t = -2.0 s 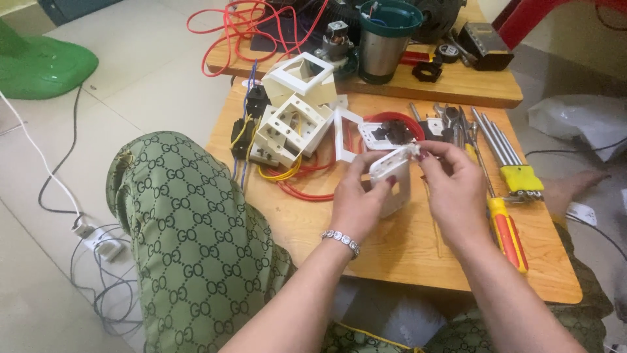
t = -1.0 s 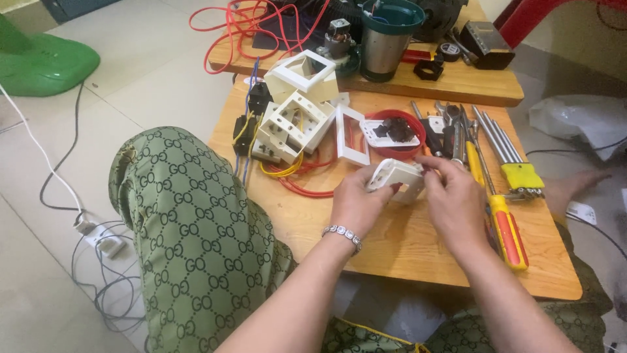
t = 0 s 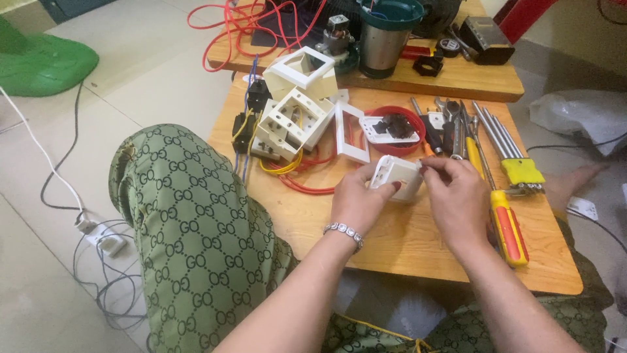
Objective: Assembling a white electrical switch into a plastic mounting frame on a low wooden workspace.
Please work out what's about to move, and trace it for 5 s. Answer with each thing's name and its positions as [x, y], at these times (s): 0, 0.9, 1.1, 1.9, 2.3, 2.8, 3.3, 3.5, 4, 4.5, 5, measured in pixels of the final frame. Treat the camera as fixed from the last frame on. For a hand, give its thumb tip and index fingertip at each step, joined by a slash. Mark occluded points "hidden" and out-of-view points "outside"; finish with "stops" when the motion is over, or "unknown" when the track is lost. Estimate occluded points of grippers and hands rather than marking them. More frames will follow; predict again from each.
white plastic switch mounting plate: [397, 177] [392, 179] [393, 178] [393, 176] [385, 174] [380, 173] [379, 173] [377, 172] [387, 177] stops
small white piece: [419, 166] [410, 165] [434, 163] [415, 164] [399, 164] [391, 161] [386, 155] [387, 160] [400, 160] [408, 163] [410, 164]
right hand: [427, 174]/[422, 165] [419, 174]/[413, 165] [441, 170]/[437, 161] [421, 172]/[421, 160] [403, 170]/[399, 161] [397, 171]/[394, 163] [396, 165]/[390, 149] [397, 168]/[389, 155] [406, 170]/[406, 158] [412, 176]/[410, 166] [418, 175]/[416, 169]

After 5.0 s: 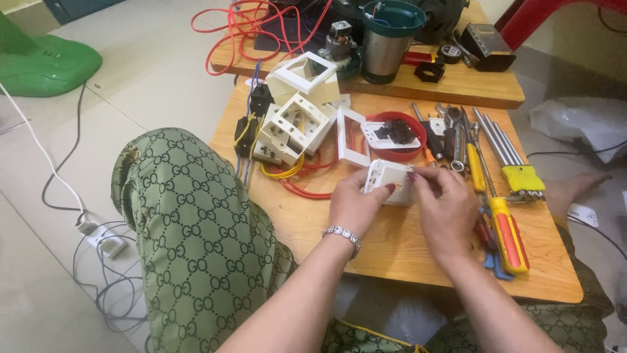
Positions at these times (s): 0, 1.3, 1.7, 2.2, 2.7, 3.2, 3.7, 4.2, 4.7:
white plastic switch mounting plate: [389, 182] [394, 182] [399, 183] [406, 205] [392, 185] [389, 167] stops
small white piece: [409, 170] [422, 166] [422, 163] [422, 158] [407, 158] [408, 155] [405, 156] [402, 158] [400, 161]
left hand: [393, 190]/[380, 173] [391, 195]/[384, 179] [413, 194]/[392, 163] [414, 205]/[408, 198] [402, 191]/[385, 164] [395, 184]/[385, 159] [393, 181]/[386, 157] [391, 185]/[385, 161] [388, 185]/[386, 163]
right hand: [417, 180]/[415, 174] [426, 176]/[425, 171] [430, 166]/[432, 155] [428, 163]/[430, 150] [412, 167]/[412, 157] [412, 169]/[411, 152] [410, 167]/[408, 159] stops

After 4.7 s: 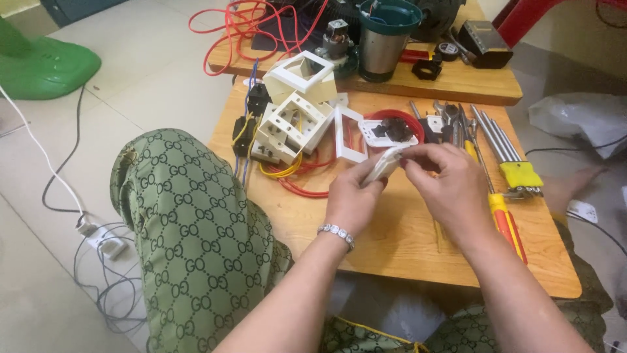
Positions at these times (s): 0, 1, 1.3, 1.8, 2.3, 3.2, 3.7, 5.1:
white plastic switch mounting plate: [385, 165] [394, 177] [394, 171] [393, 171] [392, 172] [393, 168] [394, 173] [391, 169]
small white piece: [399, 157] [402, 153] [408, 153] [407, 153] [402, 153] [411, 150] [406, 151] [401, 148]
left hand: [387, 182]/[385, 159] [401, 183]/[386, 161] stops
right hand: [407, 167]/[403, 158] [413, 164]/[408, 152] [416, 166]/[412, 155] [413, 166]/[411, 154] [410, 166]/[407, 152] [418, 163]/[417, 149] [416, 165]/[411, 151] [409, 158]/[407, 151]

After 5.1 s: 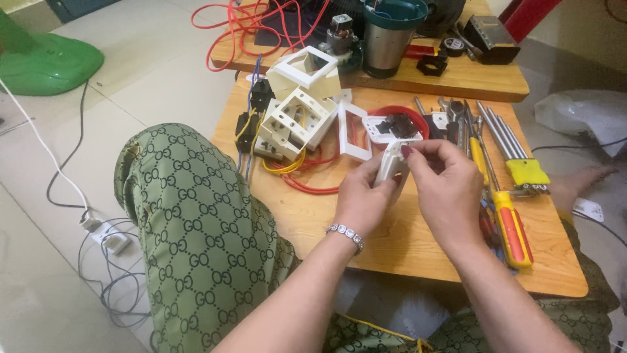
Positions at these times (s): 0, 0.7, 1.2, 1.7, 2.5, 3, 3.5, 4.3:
white plastic switch mounting plate: [392, 167] [394, 176] [396, 180] [393, 165] [398, 165] [397, 164] [397, 169] [394, 171]
small white piece: [403, 146] [420, 149] [408, 148] [410, 149] [414, 159] [412, 160] stops
left hand: [399, 179]/[391, 155] [401, 179]/[383, 157] [408, 177]/[384, 153] [395, 180]/[392, 152] [390, 182]/[404, 152] [389, 180]/[403, 152] [388, 184]/[403, 156] [396, 187]/[396, 161]
right hand: [411, 156]/[409, 149] [431, 155]/[430, 151] [416, 157]/[414, 150] [417, 161]/[416, 153] [420, 159]/[421, 154] [420, 165]/[421, 155] [419, 161]/[422, 161] [416, 170]/[417, 161]

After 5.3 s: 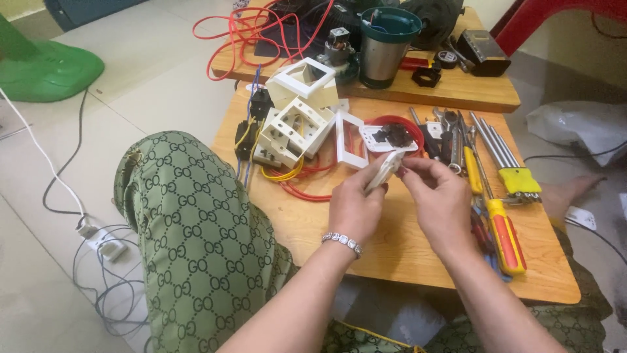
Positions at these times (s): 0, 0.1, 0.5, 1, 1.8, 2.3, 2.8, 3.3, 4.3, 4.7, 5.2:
white plastic switch mounting plate: [385, 172] [386, 171] [386, 171] [395, 191] [396, 194] [393, 209] [392, 189] [397, 171] [381, 195] [364, 195] [355, 184]
small white piece: [397, 167] [398, 165] [399, 170] [406, 161] [403, 162] [403, 159] [403, 156] [416, 155] [372, 166] [364, 175] [355, 186]
left hand: [387, 187]/[388, 160] [386, 187]/[388, 160] [387, 187]/[388, 159] [404, 196]/[395, 165] [406, 198]/[392, 171] [395, 192]/[386, 175] [395, 192]/[392, 176] [396, 185]/[393, 167] [328, 157]/[372, 155] [325, 153]/[378, 151] [312, 147]/[371, 149]
right hand: [399, 172]/[400, 160] [403, 172]/[402, 160] [403, 168]/[406, 170] [411, 169]/[409, 158] [409, 169]/[409, 164] [396, 179]/[394, 173] [415, 165]/[404, 154] [424, 159]/[413, 158] [382, 179]/[375, 161] [361, 191]/[357, 185] [356, 192]/[354, 188]

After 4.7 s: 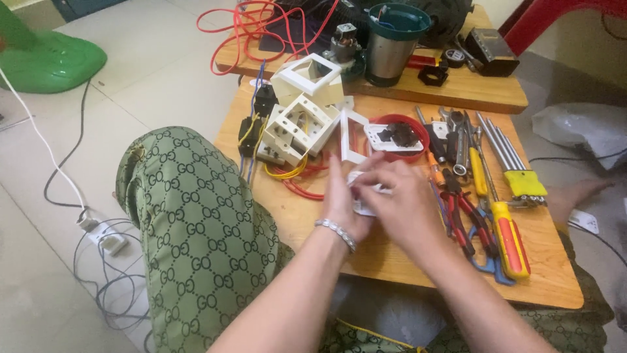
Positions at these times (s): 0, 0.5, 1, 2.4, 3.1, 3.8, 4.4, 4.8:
white plastic switch mounting plate: [364, 194] [356, 184] [361, 176] [370, 185] [376, 188] [388, 185] [408, 185] [402, 185]
small white piece: [365, 175] [356, 186] [347, 196] [362, 171] hidden hidden hidden hidden
left hand: [326, 152]/[379, 151] [313, 146]/[372, 148] [304, 141]/[360, 137] [325, 141]/[380, 145] [321, 146]/[371, 147] [381, 157]/[396, 146] [416, 173]/[409, 144] [416, 172]/[404, 145]
right hand: [362, 191]/[358, 184] [357, 191]/[355, 188] [357, 199]/[355, 194] [371, 175]/[371, 172] [386, 177]/[389, 174] [400, 175]/[397, 169] [423, 158]/[428, 143] [409, 165]/[408, 152]

